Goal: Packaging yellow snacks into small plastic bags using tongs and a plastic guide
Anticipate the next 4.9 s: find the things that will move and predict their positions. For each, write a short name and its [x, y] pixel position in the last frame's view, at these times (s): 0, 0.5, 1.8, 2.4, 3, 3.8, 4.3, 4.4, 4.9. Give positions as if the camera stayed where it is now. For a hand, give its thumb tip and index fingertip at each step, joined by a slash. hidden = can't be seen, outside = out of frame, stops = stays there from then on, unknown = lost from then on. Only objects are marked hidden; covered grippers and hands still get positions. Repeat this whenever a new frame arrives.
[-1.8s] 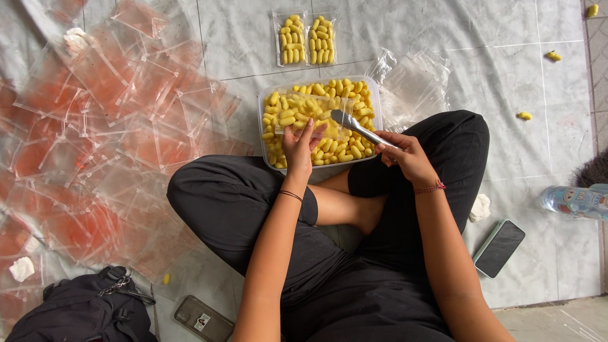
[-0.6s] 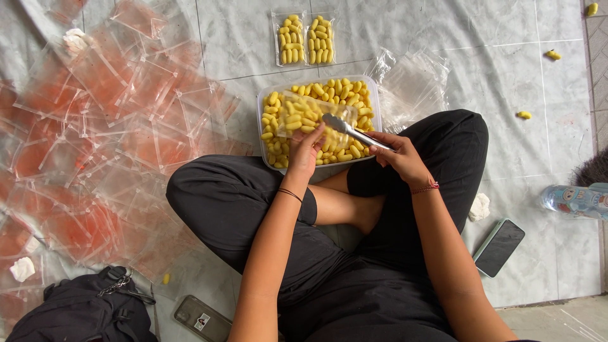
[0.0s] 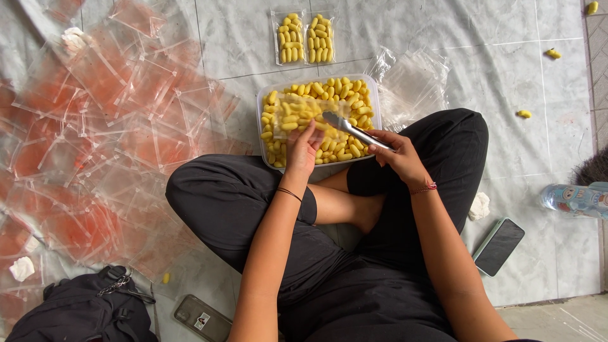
metal tongs: [356, 132] [361, 123] [400, 137] [410, 128] [403, 112] [403, 106] [397, 107] [402, 108] [391, 113]
small clear plastic bag of yellow snacks: [304, 116] [312, 115] [360, 147] [356, 141] stops
left hand: [314, 120]/[309, 120] [325, 125]/[317, 124] [361, 160]/[358, 141] [359, 149]/[358, 133] [355, 154]/[355, 143] stops
right hand: [369, 148]/[367, 132] [385, 132]/[393, 114] [370, 157]/[374, 131] [385, 140]/[395, 119] [375, 129]/[388, 103] [380, 119]/[395, 98] [376, 126]/[385, 107] [383, 121]/[394, 101] [370, 135]/[378, 110]

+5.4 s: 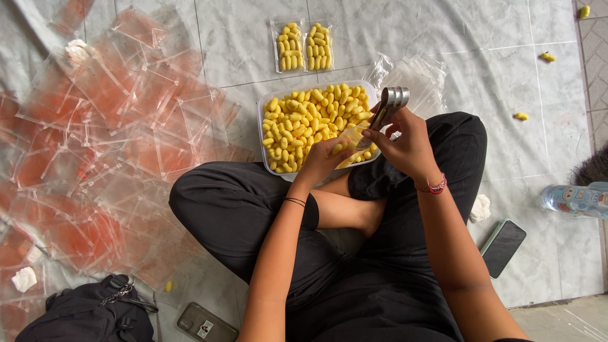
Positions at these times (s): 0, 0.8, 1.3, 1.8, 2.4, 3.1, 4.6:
metal tongs: [385, 111] [408, 111] [394, 104] [381, 108] [380, 113] [395, 100] [383, 99]
small clear plastic bag of yellow snacks: [351, 142] [331, 121] [355, 143] [348, 140] [347, 134] stops
left hand: [352, 154]/[351, 146] [329, 133]/[326, 124] [353, 148]/[352, 136] [349, 144]/[347, 132] [346, 139]/[344, 130] [344, 140]/[343, 133] [351, 144]/[348, 133]
right hand: [364, 131]/[374, 114] [394, 116]/[414, 101] [379, 123]/[387, 102] [368, 124]/[376, 106] [366, 125]/[373, 111] [375, 115]/[387, 90] [365, 115]/[376, 100]

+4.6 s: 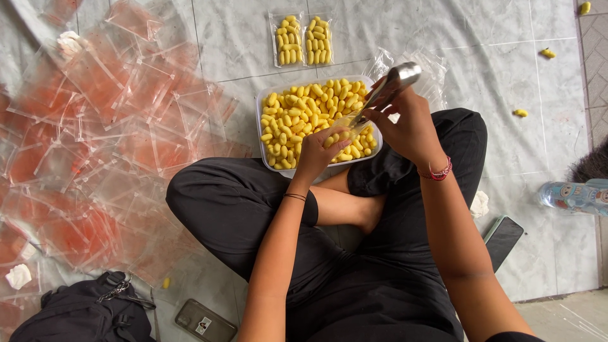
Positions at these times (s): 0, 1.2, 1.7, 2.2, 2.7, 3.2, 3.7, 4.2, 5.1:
metal tongs: [385, 94] [436, 82] [412, 93] [395, 99] [387, 103] [398, 90] [392, 96] [390, 102] [395, 100]
left hand: [351, 140]/[348, 129] [343, 135]/[339, 126] [346, 142]/[343, 135] [350, 144]/[347, 136] [349, 143]/[346, 135] [351, 143]/[345, 133] [353, 146]/[349, 136] [351, 143]/[354, 139] [352, 143]/[353, 143]
right hand: [366, 111]/[378, 96] [418, 87]/[442, 68] [390, 108]/[407, 80] [372, 116]/[386, 90] [367, 119]/[375, 101] [378, 102]/[393, 80] [368, 117]/[381, 89] [368, 120]/[378, 91] [379, 115]/[391, 91]

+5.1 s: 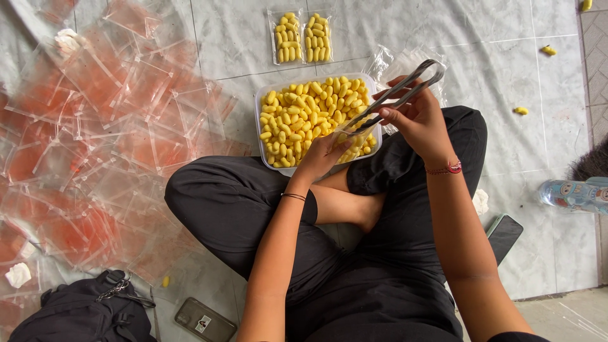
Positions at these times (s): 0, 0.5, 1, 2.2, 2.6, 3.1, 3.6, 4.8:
metal tongs: [395, 97] [393, 102] [378, 119] [381, 129] [377, 143] [438, 96] [393, 99] [387, 98]
small clear plastic bag of yellow snacks: [349, 138] [345, 137] [316, 108] [328, 110] [327, 113] [346, 124] [344, 132] [350, 135]
left hand: [352, 141]/[352, 141] [349, 138]/[351, 136] [315, 119]/[317, 109] [326, 122]/[323, 109] [328, 123]/[324, 107] [342, 132]/[343, 120] [347, 137]/[347, 123] [349, 140]/[351, 131]
right hand: [379, 113]/[391, 88] [378, 114]/[393, 91] [356, 128]/[370, 114] [365, 137]/[378, 121] [353, 151]/[361, 139] [445, 93]/[446, 85] [382, 100]/[401, 88] [370, 121]/[381, 101]

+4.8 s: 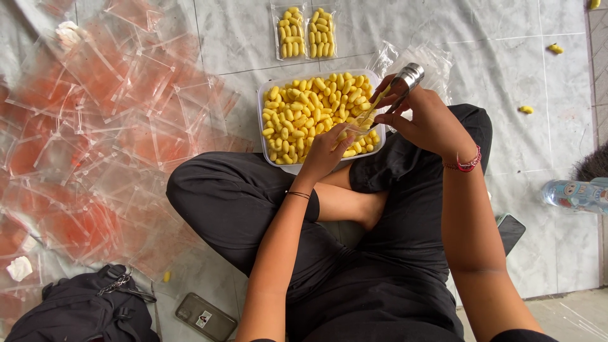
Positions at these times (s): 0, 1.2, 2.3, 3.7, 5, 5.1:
metal tongs: [391, 94] [387, 94] [432, 83] [433, 101] [418, 93] [417, 95]
small clear plastic bag of yellow snacks: [352, 132] [346, 134] [337, 123] [332, 122] [340, 132] [340, 132]
left hand: [352, 137]/[354, 128] [357, 138]/[353, 121] [343, 132]/[346, 122] [343, 126]/[337, 115] [351, 140]/[349, 128] [351, 139]/[348, 127]
right hand: [374, 117]/[386, 98] [371, 109]/[383, 84] [406, 94]/[433, 70] [411, 105]/[442, 93] [408, 98]/[424, 76] [403, 100]/[422, 78]

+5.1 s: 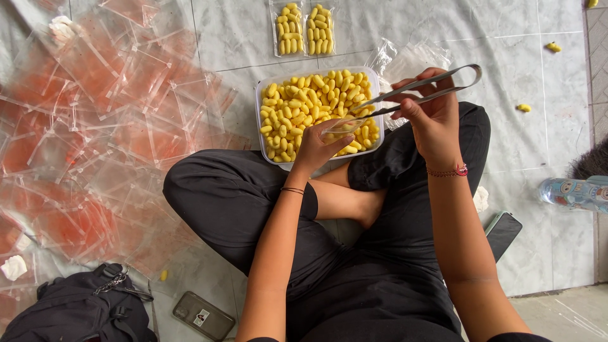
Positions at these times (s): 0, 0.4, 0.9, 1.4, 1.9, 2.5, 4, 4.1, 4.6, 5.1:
metal tongs: [416, 93] [399, 104] [381, 103] [386, 114] [385, 116] [380, 119] [409, 107] [397, 109] [424, 99] [348, 136]
small clear plastic bag of yellow snacks: [339, 130] [341, 131] [339, 129] [318, 115] [318, 116] [320, 118] [335, 129] [336, 131] [328, 125] [311, 119]
left hand: [350, 138]/[347, 125] [353, 139]/[351, 125] [351, 132]/[349, 122] [331, 116]/[328, 107] [330, 116]/[325, 107] [332, 117]/[328, 108] [347, 133]/[345, 123] [347, 135]/[346, 124] [332, 115]/[336, 104] [306, 110]/[310, 102]
right hand: [402, 98]/[421, 77] [375, 117]/[392, 99] [361, 118]/[370, 103] [369, 121]/[381, 105] [366, 122]/[385, 106] [358, 126]/[379, 109] [382, 117]/[410, 96] [373, 119]/[398, 96] [395, 102]/[430, 87] [350, 140]/[339, 139]

